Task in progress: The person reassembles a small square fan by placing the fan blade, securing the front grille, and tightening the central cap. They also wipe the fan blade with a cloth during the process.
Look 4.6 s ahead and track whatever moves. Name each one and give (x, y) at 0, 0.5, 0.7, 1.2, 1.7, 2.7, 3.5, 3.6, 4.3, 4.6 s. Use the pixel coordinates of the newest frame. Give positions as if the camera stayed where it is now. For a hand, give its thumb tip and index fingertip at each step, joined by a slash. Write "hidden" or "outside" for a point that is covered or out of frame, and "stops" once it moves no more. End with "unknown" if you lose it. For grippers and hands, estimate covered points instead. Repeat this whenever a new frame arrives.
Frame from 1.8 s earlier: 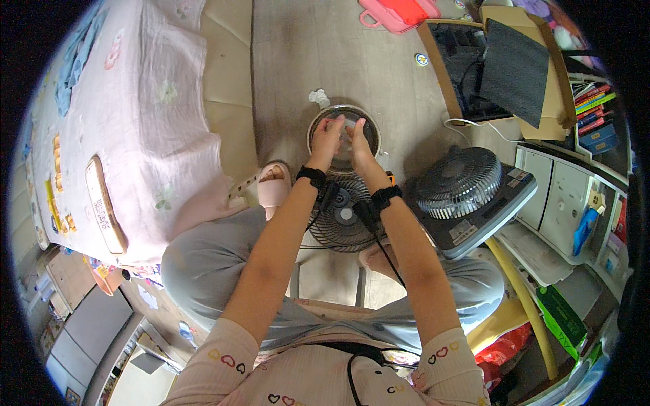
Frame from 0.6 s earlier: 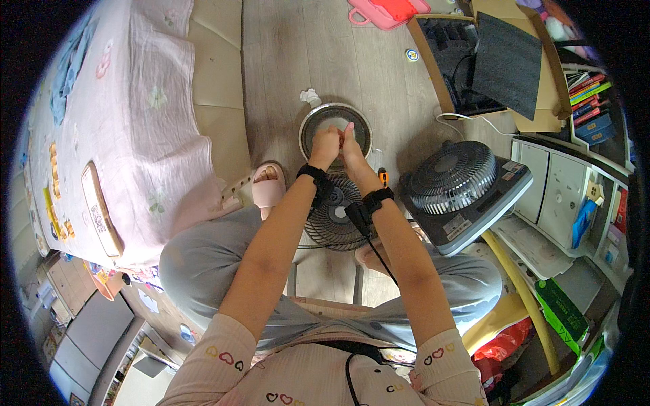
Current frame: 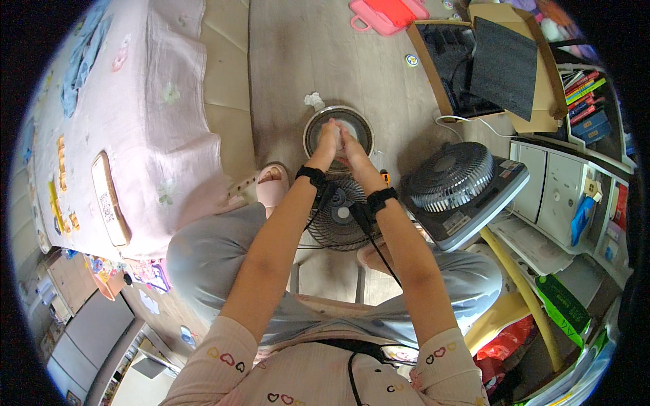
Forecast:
white cleaning cloth: (339, 142) (339, 136) (337, 137) (341, 140) (360, 135) (352, 134) (362, 154) (359, 155) (363, 152) (366, 163)
left hand: (332, 119)/(342, 125) (326, 126)/(328, 126) (310, 117)/(310, 120) (348, 137)/(338, 117) (336, 127)/(343, 113) (349, 114)/(359, 114) (360, 143)/(361, 136) (354, 142)/(355, 137) (362, 146)/(358, 131) (365, 152)/(369, 153)
right hand: (344, 127)/(336, 133) (351, 135)/(347, 133) (362, 135)/(354, 136) (359, 133)/(357, 134) (394, 118)/(386, 120) (368, 158)/(374, 146) (351, 168)/(347, 155) (348, 169)/(342, 160) (378, 146)/(366, 147) (380, 139)/(364, 139)

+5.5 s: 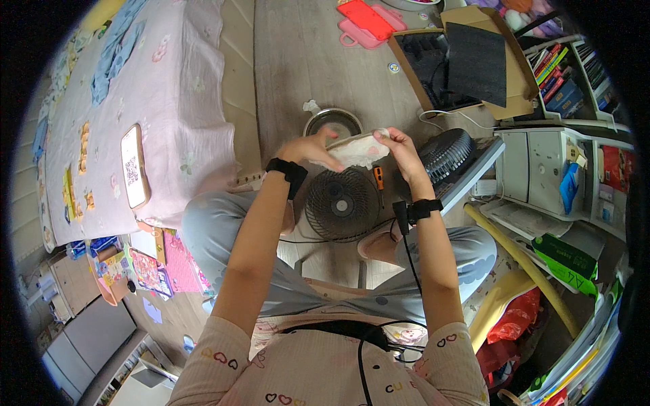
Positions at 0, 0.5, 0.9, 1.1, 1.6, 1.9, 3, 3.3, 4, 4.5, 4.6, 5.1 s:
white cleaning cloth: (359, 151) (352, 140) (370, 142) (361, 139) (376, 142) (367, 146) (375, 149) (372, 136) (357, 152) stops
left hand: (346, 164)/(337, 137) (335, 125)/(331, 127) (332, 150)/(333, 149) (327, 129)/(332, 128) (346, 138)/(343, 145) (350, 135)/(350, 135) (380, 177)/(372, 151) (366, 167)/(353, 154) (349, 162)/(344, 161) (348, 164)/(344, 166) (348, 165)/(344, 166) (382, 163)/(380, 154)
right hand: (373, 135)/(371, 137) (398, 130)/(393, 135) (404, 126)/(401, 131) (401, 130)/(404, 134) (381, 138)/(386, 114) (384, 145)/(382, 125) (374, 145)/(377, 148) (377, 145)/(377, 139) (354, 152)/(359, 152) (352, 161)/(354, 154) (353, 162)/(355, 154) (389, 152)/(383, 145)

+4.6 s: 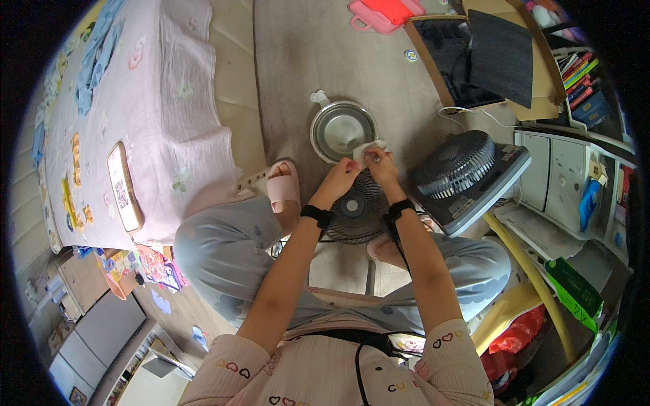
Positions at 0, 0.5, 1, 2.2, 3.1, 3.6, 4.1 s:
square gray fan body: (467, 179) (467, 179) (475, 180) (455, 226) (465, 290) (472, 256) (483, 254)
left hand: (360, 164)/(355, 164) (397, 168)/(395, 157) (455, 229)/(442, 193) (481, 173)/(444, 148) (476, 258)/(445, 187) (354, 164)/(370, 169) (327, 199)/(324, 203)
right hand: (365, 158)/(368, 149) (406, 157)/(399, 148) (486, 195)/(481, 175) (512, 228)/(503, 209) (534, 311)/(522, 295) (533, 294)/(522, 281) (537, 298)/(531, 287)

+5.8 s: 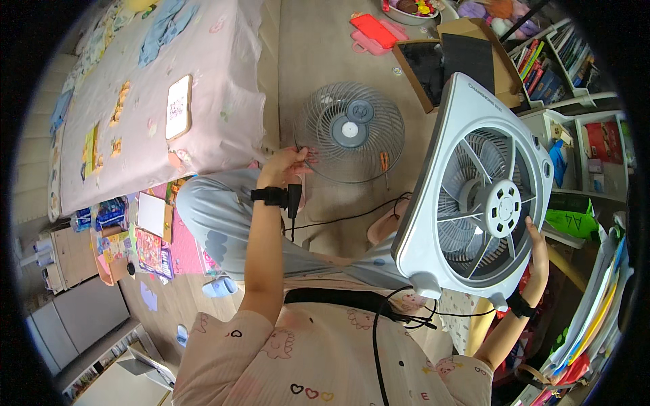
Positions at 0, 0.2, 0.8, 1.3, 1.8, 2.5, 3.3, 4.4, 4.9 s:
square gray fan body: (477, 198) (476, 196) (474, 207) (438, 216) (432, 210) stops
round gray fan grille: (350, 131) (366, 103) (374, 78) (441, 147) (425, 175) (425, 184) (412, 180) (398, 174) (399, 177)
round gray central cap: (359, 111) (378, 79) (389, 49) (468, 120) (455, 154) (456, 164) (533, 161) (502, 192) (492, 210)
left hand: (308, 150)/(311, 152) (307, 123)/(313, 126) (281, 95)/(289, 98) (328, 137)/(338, 136) (339, 162)/(343, 162) (357, 185)/(350, 163) (340, 178)/(337, 154) (323, 177)/(325, 159) (340, 196)/(330, 165)
right hand: (530, 219)/(524, 219) (527, 220)/(522, 221) (523, 238)/(519, 236) (501, 222)/(491, 221) (491, 205)/(480, 200) (502, 193)/(508, 178) (545, 176)/(549, 175) (514, 193)/(513, 196) (504, 200)/(503, 203)

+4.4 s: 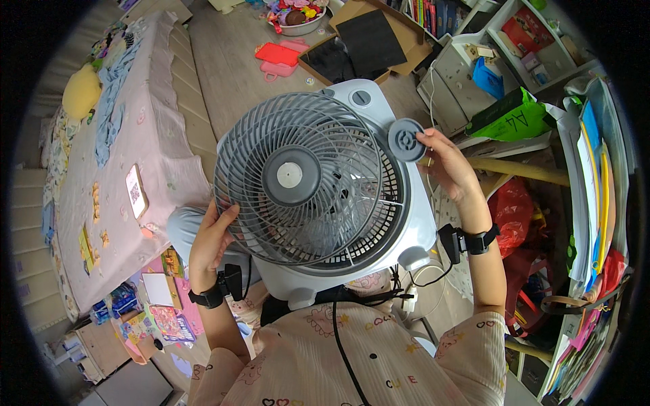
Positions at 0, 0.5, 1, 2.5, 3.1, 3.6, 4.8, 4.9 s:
square gray fan body: (330, 193) (332, 196) (334, 177) (315, 108) (336, 125) (344, 149) (338, 185) (338, 184)
round gray fan grille: (294, 177) (296, 179) (295, 149) (278, 72) (319, 87) (316, 107) (320, 150) (315, 147)
round gray central cap: (407, 140) (409, 163) (402, 118) hidden (402, 83) (430, 100) (438, 173) (432, 179)
left hand: (232, 206)/(235, 192) (250, 216)/(241, 194) (250, 193)/(259, 186) (238, 86)/(245, 88) (275, 100)/(279, 107) (269, 126)/(269, 130) (262, 176)/(257, 154) (261, 173)/(257, 152)
right hand: (421, 134)/(422, 138) (415, 147)/(418, 151) (410, 103)/(410, 109) (377, 44)/(365, 48) (406, 76)/(397, 80) (437, 94)/(422, 98) (439, 147)/(420, 133) (429, 143)/(411, 148)

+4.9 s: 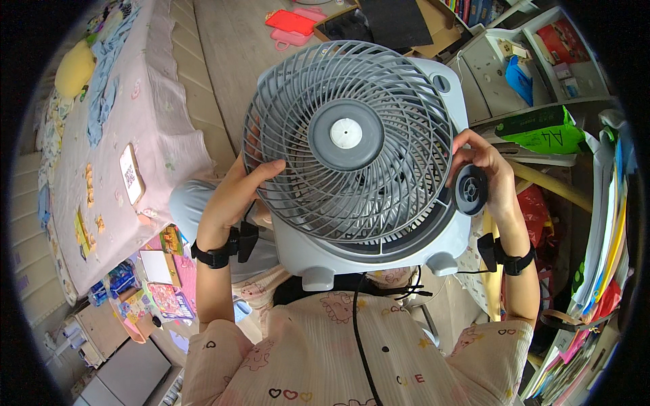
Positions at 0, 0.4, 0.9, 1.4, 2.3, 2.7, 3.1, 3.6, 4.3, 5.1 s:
square gray fan body: (366, 178) (371, 179) (379, 174) (428, 176) (448, 204) (462, 206) (444, 207) (414, 194) (409, 188) (409, 187)
round gray fan grille: (346, 136) (369, 128) (430, 139) (479, 145) (512, 194) (521, 204) (506, 202) (478, 184) (453, 155) (455, 155)
round gray central cap: (470, 189) (473, 200) (498, 225) (518, 237) hidden hidden hidden (510, 250) (502, 237) (501, 236)
left hand: (281, 161)/(273, 133) (269, 151)/(270, 125) (305, 142)/(285, 103) (363, 125)/(364, 93) (319, 161)/(316, 165) (315, 156)/(315, 160) (330, 168)/(327, 174) (328, 125)/(330, 118) (392, 175)/(389, 161) (397, 192)/(394, 167)
right hand: (473, 150)/(451, 150) (454, 152)/(448, 157) (499, 184)/(491, 173) (524, 200)/(518, 193) (530, 214)/(533, 220) (530, 216)/(533, 224) (525, 219)/(525, 221) (514, 220)/(516, 216) (504, 200)/(496, 195) (503, 201)/(495, 193)

